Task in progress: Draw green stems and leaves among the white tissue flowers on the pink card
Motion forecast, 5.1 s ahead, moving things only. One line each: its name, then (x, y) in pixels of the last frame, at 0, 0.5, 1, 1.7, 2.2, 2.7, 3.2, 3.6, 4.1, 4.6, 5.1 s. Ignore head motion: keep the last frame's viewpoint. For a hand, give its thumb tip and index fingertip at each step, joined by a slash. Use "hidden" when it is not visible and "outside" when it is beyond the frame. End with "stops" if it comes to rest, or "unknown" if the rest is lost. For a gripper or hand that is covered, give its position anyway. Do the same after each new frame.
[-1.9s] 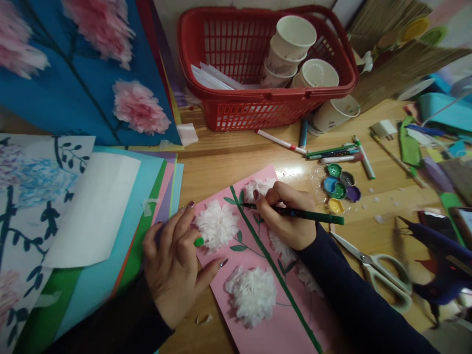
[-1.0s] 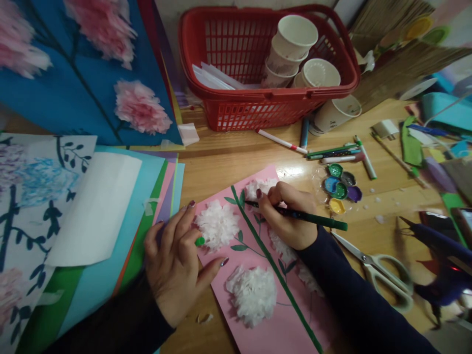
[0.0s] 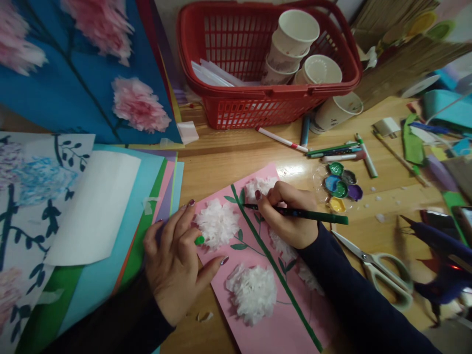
green marker pen: (296, 212) (298, 214) (296, 213) (393, 221) hidden hidden outside outside outside (364, 323) (349, 307)
green marker cap: (199, 240) (199, 240) (199, 241) (194, 233) (228, 288) (227, 276) (208, 290) (236, 313) (240, 269) (247, 293) (263, 334)
pink card with white tissue flowers: (271, 263) (271, 263) (271, 263) (271, 263) (271, 263) (270, 265) (261, 268) (263, 267) (274, 269) (277, 280) (278, 280)
left hand: (220, 244)/(207, 238) (219, 245)/(207, 239) (219, 244)/(205, 238) (221, 242)/(201, 235) (253, 312)/(240, 288) (230, 285)/(235, 280) (230, 302)/(219, 293) (243, 327)/(238, 314) (249, 284)/(254, 264) (249, 296)/(252, 299) (253, 322)/(252, 319)
right hand: (261, 197)/(281, 215) (263, 199)/(283, 216) (262, 198)/(283, 215) (327, 192)/(346, 222) unknown

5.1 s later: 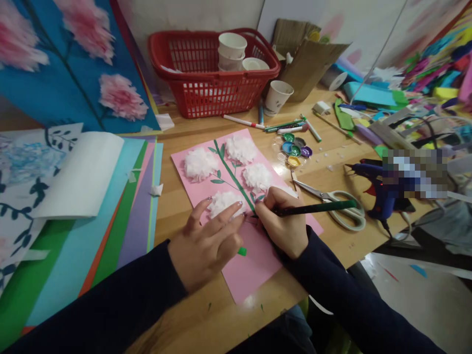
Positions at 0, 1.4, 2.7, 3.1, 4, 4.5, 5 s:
green marker pen: (302, 210) (293, 203) stops
green marker cap: (242, 252) (239, 246) stops

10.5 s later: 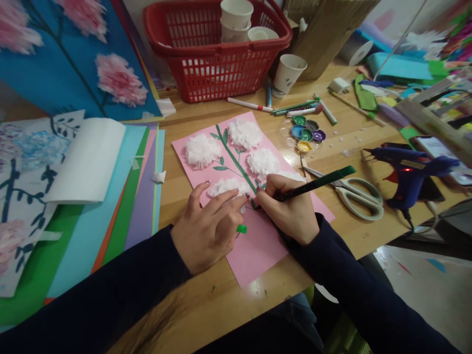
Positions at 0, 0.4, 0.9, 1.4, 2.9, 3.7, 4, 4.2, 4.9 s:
green marker pen: (303, 189) (304, 189) (304, 188) (367, 190) (258, 176) stops
green marker cap: (242, 229) (241, 229) (242, 228) (236, 224) (189, 185) stops
left hand: (230, 224)/(241, 227) (232, 224)/(242, 226) (230, 224)/(241, 226) (231, 222)/(238, 222) (218, 240)/(197, 182) (216, 234)/(199, 187) stops
right hand: (263, 193)/(280, 203) (262, 191)/(278, 202) (264, 194)/(281, 203) (292, 172)/(312, 196) (221, 187)/(241, 193) (216, 188)/(238, 196) (217, 191)/(237, 198) (219, 194)/(239, 198) (218, 188)/(240, 194)

